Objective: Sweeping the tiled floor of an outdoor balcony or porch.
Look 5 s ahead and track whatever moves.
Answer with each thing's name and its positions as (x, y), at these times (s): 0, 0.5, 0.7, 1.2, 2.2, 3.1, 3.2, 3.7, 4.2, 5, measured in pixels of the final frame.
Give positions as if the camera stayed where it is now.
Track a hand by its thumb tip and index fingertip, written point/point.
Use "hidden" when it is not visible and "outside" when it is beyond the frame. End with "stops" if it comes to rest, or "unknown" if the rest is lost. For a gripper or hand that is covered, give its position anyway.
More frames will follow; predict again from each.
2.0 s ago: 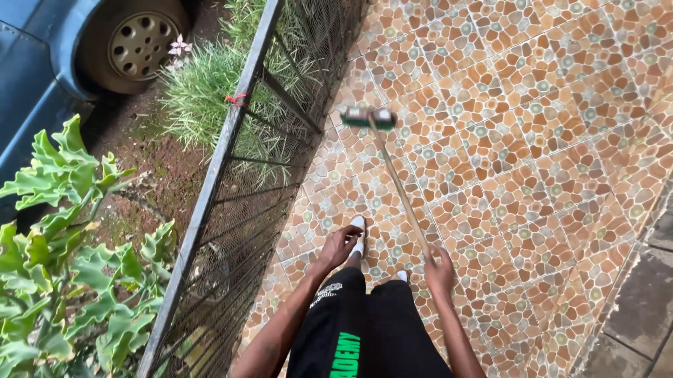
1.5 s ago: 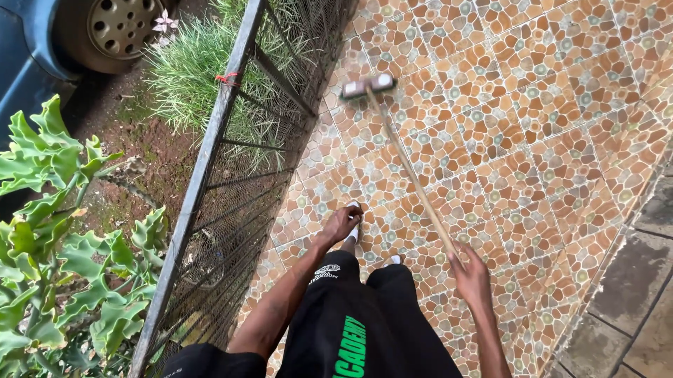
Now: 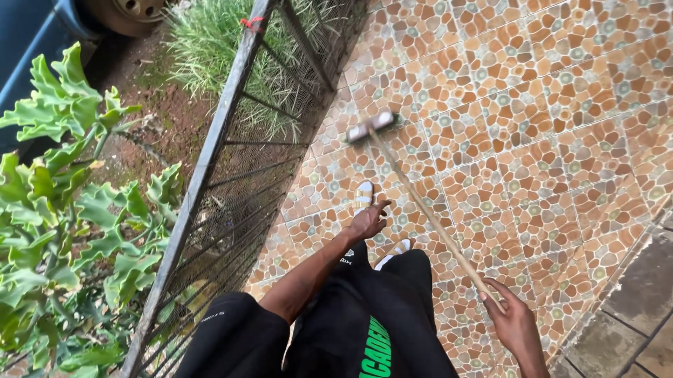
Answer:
wooden-handled broom with green bristles: (425, 210) (384, 203) (423, 253) (372, 241) (353, 326) outside outside outside (572, 334) (588, 298)
left hand: (384, 220)/(389, 201) (397, 249)/(400, 226) (391, 267)/(392, 252) (388, 303)/(397, 278) (339, 348)/(342, 332) outside outside outside (609, 325)/(591, 330) (622, 285)/(604, 286)
right hand: (480, 293)/(485, 278) (422, 271)/(425, 258) (465, 324)/(466, 308) (404, 300)/(402, 294) outside outside outside outside (532, 301)/(531, 307) (556, 276)/(549, 282)

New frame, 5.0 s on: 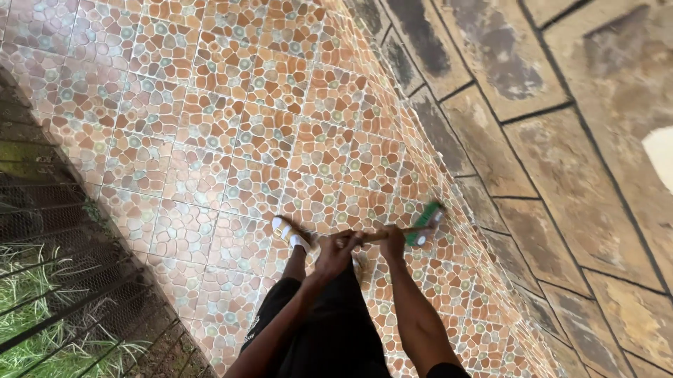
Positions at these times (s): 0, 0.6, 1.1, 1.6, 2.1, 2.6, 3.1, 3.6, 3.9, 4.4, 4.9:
wooden-handled broom with green bristles: (387, 233) (314, 127) (245, 69) (254, 68) (210, 54) (247, 29) (164, 46) (230, 39) (142, 73) (233, 49) (120, 96)
left hand: (358, 234)/(361, 238) (255, 130)/(266, 141) (161, 94)/(181, 95) (183, 101)/(204, 105) (126, 81)/(149, 85) (185, 58)/(201, 59) (56, 59)/(86, 67) (163, 74)/(181, 71) (18, 97)/(57, 104) (171, 93)/(188, 93) (2, 133)/(25, 133)
right hand: (377, 224)/(379, 232) (311, 134)/(313, 136) (240, 92)/(246, 98) (259, 95)/(259, 96) (216, 80)/(217, 80) (254, 55)/(258, 54) (180, 81)/(181, 77) (242, 72)/(244, 71) (155, 108)/(163, 109) (246, 78)/(246, 79) (149, 124)/(150, 123)

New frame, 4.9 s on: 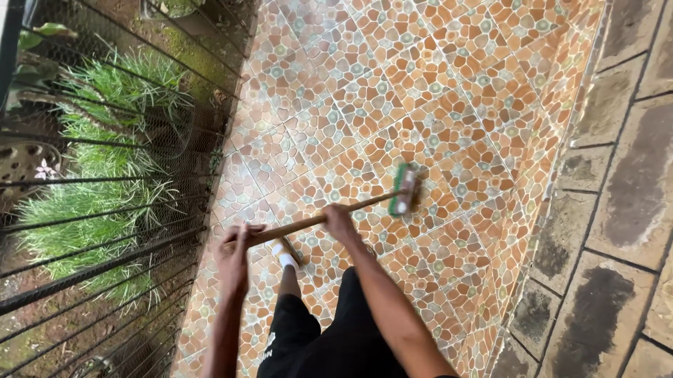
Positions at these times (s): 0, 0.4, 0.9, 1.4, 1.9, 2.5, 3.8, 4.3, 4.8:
wooden-handled broom with green bristles: (328, 216) (349, 217) (136, 177) (266, 222) (117, 195) (211, 217) (454, 126) (313, 99) (453, 128)
left hand: (244, 228)/(256, 236) (284, 222)/(294, 228) (42, 183)/(59, 207) (201, 226)/(204, 240) (16, 198)/(31, 226) (115, 219)/(131, 228) (417, 144)/(412, 140) (231, 119)/(221, 125) (405, 110)/(409, 123)
right hand: (322, 219)/(323, 221) (354, 218)/(353, 220) (163, 180)/(167, 183) (285, 226)/(288, 228) (149, 194)/(152, 200) (233, 224)/(236, 223) (432, 146)/(435, 142) (281, 105)/(287, 100) (427, 141)/(429, 146)

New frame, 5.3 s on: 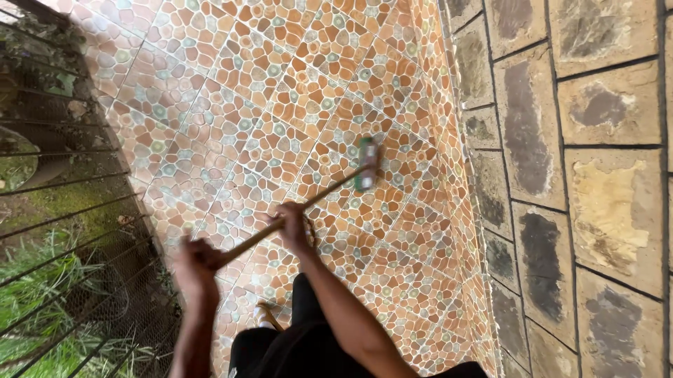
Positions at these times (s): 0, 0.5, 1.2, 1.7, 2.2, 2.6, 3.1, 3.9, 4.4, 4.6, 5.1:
wooden-handled broom with green bristles: (292, 214) (354, 215) (149, 290) (266, 253) outside (141, 325) outside (144, 348) (223, 320) (224, 318) (222, 332)
left hand: (185, 236)/(196, 259) (288, 232)/(304, 235) (30, 366)/outside (192, 305)/(210, 317) outside outside outside outside (237, 336)/(236, 334) (226, 346)/(225, 339) (209, 359)/(215, 353)
right hand: (263, 218)/(272, 216) (344, 210)/(346, 219) (151, 288)/(154, 291) (275, 250)/(275, 247) (69, 370)/(81, 366) (166, 319)/(170, 320) (78, 364)/(92, 365) (186, 328)/(194, 331) (290, 330)/(288, 319) (292, 355)/(290, 331) (277, 373)/(279, 346)

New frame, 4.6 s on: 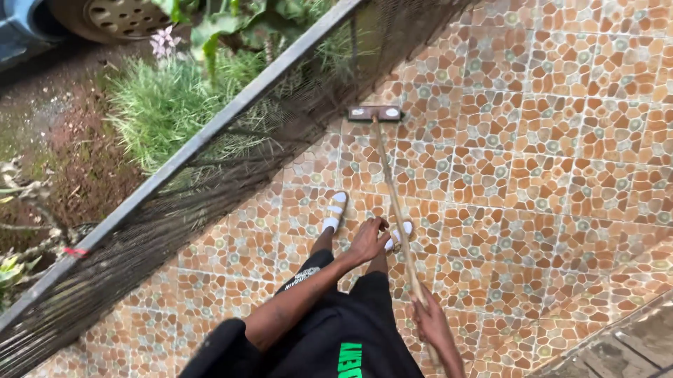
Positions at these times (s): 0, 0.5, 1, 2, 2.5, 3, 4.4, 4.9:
wooden-handled broom with green bristles: (397, 215) (382, 219) (377, 218) (411, 157) (381, 217) (437, 202) (461, 147) (471, 175)
left hand: (388, 232)/(384, 225) (353, 219)/(350, 218) (349, 227)/(347, 227) (341, 212)/(338, 208) (335, 213)/(333, 213) (341, 214)/(338, 213) (431, 197)/(424, 193) (446, 187)/(439, 187)
right hand: (413, 297)/(419, 282) (388, 290)/(397, 276) (393, 314)/(400, 301) (402, 230)/(408, 220) (389, 299)/(394, 286) (432, 284)/(441, 271) (462, 227)/(467, 217) (478, 250)/(480, 241)

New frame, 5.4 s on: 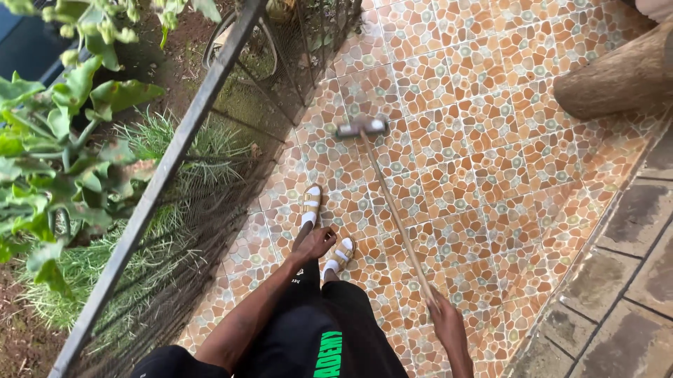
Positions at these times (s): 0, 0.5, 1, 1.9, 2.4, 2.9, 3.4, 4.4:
wooden-handled broom with green bristles: (396, 215) (372, 106) (444, 162) outside (559, 312) (574, 366) outside (603, 318)
left hand: (336, 236)/(333, 236) (358, 191)/(363, 172) (472, 196)/(476, 193) outside (582, 282)/(577, 299) (618, 355)/(597, 364) outside (661, 325)/(637, 348)
right hand: (428, 303)/(431, 289) (378, 180)/(384, 172) (444, 192)/(445, 182) outside (532, 285)/(530, 290) (533, 334)/(528, 346) outside (552, 283)/(553, 293)

